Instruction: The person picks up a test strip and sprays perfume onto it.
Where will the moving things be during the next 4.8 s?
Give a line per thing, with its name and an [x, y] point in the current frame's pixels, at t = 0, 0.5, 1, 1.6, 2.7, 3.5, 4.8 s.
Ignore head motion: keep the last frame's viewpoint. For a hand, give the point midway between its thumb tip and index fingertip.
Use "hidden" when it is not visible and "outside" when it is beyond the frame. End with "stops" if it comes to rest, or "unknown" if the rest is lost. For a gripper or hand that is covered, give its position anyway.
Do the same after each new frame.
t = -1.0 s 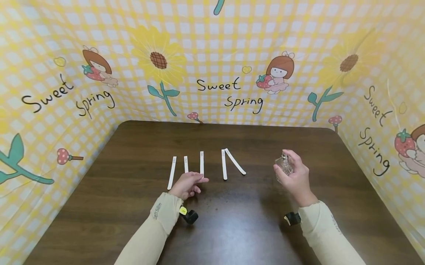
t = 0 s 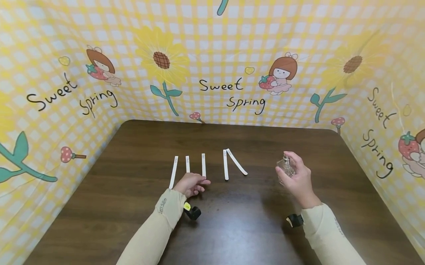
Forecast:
clear glass perfume bottle: [285, 166] [284, 167] [285, 167] [291, 169] [290, 172] [274, 171] [272, 166]
white paper test strip: [226, 165] [226, 165] [226, 165] [225, 164] [236, 166] [229, 164] [220, 170]
left hand: [199, 177] [205, 176] [217, 173] [219, 173] [219, 181] [210, 180] [201, 185]
right hand: [273, 161] [273, 162] [273, 162] [278, 164] [278, 167] [263, 166] [260, 162]

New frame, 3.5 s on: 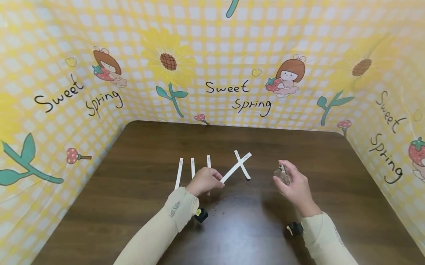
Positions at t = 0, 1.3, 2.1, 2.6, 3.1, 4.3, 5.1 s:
clear glass perfume bottle: [282, 175] [280, 170] [279, 165] [276, 167] [276, 167] [289, 168] [297, 171]
white paper test strip: [236, 167] [226, 173] [223, 171] [223, 173] [225, 177] [222, 163] [223, 162]
left hand: [216, 183] [207, 188] [203, 186] [204, 187] [206, 190] [210, 180] [220, 175]
right hand: [270, 170] [267, 165] [267, 160] [265, 162] [265, 161] [278, 161] [285, 164]

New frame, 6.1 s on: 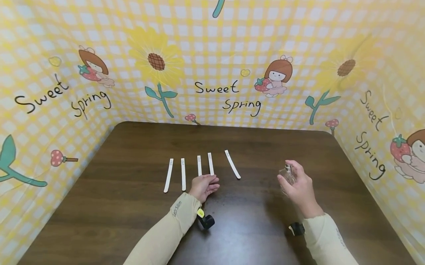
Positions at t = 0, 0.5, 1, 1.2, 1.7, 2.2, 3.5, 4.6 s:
clear glass perfume bottle: [287, 174] [287, 176] [288, 176] [287, 176] [285, 175] [286, 176] [295, 185] [293, 186]
white paper test strip: [232, 165] [232, 165] [232, 165] [232, 165] [232, 165] [232, 165] [233, 164] [246, 165]
left hand: [209, 175] [208, 178] [208, 181] [207, 183] [204, 182] [210, 174] [230, 173] [227, 176]
right hand: [276, 169] [276, 170] [277, 170] [276, 170] [274, 169] [275, 171] [282, 179] [280, 180]

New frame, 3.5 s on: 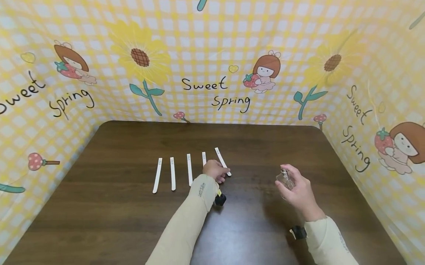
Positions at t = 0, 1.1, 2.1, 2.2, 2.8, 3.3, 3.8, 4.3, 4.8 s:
clear glass perfume bottle: [284, 180] [282, 182] [283, 180] [283, 180] [279, 179] [274, 173] [256, 175] [252, 179] [256, 177]
white paper test strip: [223, 161] [237, 162] [238, 164] [238, 165] [237, 159] [225, 165] [213, 167] [206, 174] [205, 179]
left hand: [220, 170] [218, 174] [215, 173] [214, 172] [214, 168] [200, 173] [190, 177] [183, 183] [180, 187]
right hand: [272, 175] [270, 176] [270, 175] [270, 175] [267, 174] [261, 168] [244, 171] [240, 174] [244, 172]

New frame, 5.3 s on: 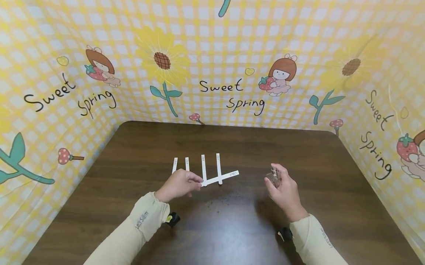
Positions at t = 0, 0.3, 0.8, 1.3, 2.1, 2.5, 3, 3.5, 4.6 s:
clear glass perfume bottle: [273, 178] [271, 181] [278, 185] [279, 183] [291, 179] [304, 180] [320, 187] [317, 194] [303, 197]
white paper test strip: [220, 178] [222, 172] [225, 168] [229, 169] [230, 157] [234, 155] [228, 160] [233, 165] [234, 169]
left hand: [195, 183] [198, 181] [202, 178] [209, 178] [219, 173] [222, 171] [222, 172] [226, 176] [226, 179]
right hand: [261, 172] [260, 175] [266, 177] [269, 175] [282, 171] [297, 172] [309, 185] [306, 191] [293, 194]

